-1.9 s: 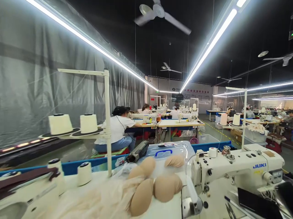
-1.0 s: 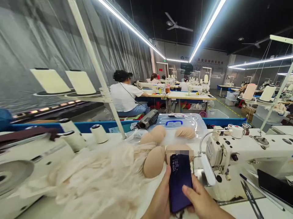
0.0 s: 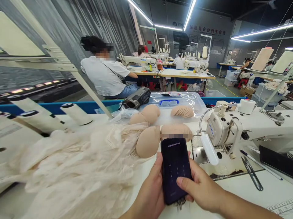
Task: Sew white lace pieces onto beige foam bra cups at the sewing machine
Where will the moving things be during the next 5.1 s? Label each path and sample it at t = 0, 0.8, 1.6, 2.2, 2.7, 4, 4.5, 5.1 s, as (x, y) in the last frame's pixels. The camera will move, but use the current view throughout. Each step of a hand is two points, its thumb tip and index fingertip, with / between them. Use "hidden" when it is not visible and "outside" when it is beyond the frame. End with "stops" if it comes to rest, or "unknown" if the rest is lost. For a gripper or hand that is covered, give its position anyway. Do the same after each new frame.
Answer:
left hand: (163, 153)/(185, 152) (161, 154)/(184, 155) (162, 150)/(182, 148) (166, 152)/(186, 151) (166, 152)/(186, 150) (168, 153)/(187, 154) (168, 155)/(188, 154) (163, 151)/(183, 149)
right hand: (173, 181)/(171, 167) (170, 190)/(171, 161) (172, 209)/(170, 161) (175, 191)/(171, 171) (178, 174)/(174, 173) (170, 189)/(172, 171) (177, 174)/(175, 175) (179, 206)/(168, 166)

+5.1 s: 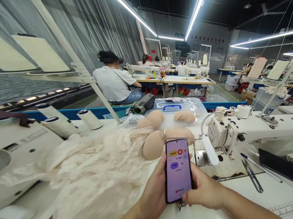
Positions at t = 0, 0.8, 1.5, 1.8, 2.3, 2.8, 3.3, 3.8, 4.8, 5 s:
left hand: (168, 154)/(186, 152) (169, 154)/(184, 152) (171, 154)/(186, 156) (169, 152)/(186, 156) (171, 151)/(186, 160) (171, 152)/(189, 156) stops
right hand: (183, 205)/(172, 168) (179, 204)/(172, 166) (183, 177)/(182, 154) (183, 179)/(184, 152) (183, 181)/(185, 151) (184, 178)/(186, 152) (183, 181)/(188, 151) (182, 182)/(190, 149) (181, 189)/(186, 151) (181, 189)/(186, 151)

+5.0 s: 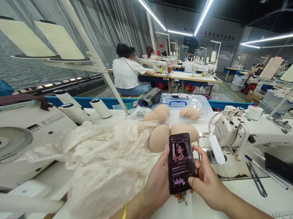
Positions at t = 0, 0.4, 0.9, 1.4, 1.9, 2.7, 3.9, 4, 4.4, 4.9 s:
left hand: (174, 144)/(194, 151) (174, 145)/(193, 150) (174, 145)/(195, 149) (176, 145)/(192, 153) (179, 147)/(194, 158) (176, 147)/(194, 155) (176, 148)/(194, 154) (176, 148)/(194, 156) (176, 147)/(195, 157) (168, 144)/(183, 146)
right hand: (185, 182)/(191, 147) (184, 181)/(191, 146) (184, 179)/(190, 148) (184, 181)/(190, 147) (183, 179)/(190, 145) (185, 176)/(190, 145) (186, 177)/(189, 146) (186, 177)/(190, 146) (187, 177)/(189, 147) (187, 185)/(178, 170)

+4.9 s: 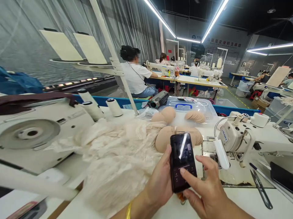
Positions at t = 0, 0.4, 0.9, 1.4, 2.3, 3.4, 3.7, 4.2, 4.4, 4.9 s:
black smartphone: (183, 162) (186, 166) (182, 165) (182, 163) (183, 166) (186, 166) (186, 166) (186, 167) (187, 169) (184, 166)
left hand: (174, 145)/(188, 148) (176, 149)/(191, 150) (175, 149)/(188, 149) (172, 149)/(188, 148) (176, 150)/(189, 150) (178, 149)/(197, 150) (177, 148)/(195, 149) (178, 150)/(191, 150) (179, 151)/(191, 151) (175, 150)/(191, 151)
right hand: (191, 187)/(183, 171) (185, 195)/(179, 176) (196, 178)/(197, 158) (198, 179)/(190, 168) (196, 178)/(198, 155) (197, 173)/(197, 151) (196, 175)/(197, 150) (189, 190)/(181, 173) (186, 192)/(180, 176) (198, 170)/(197, 157)

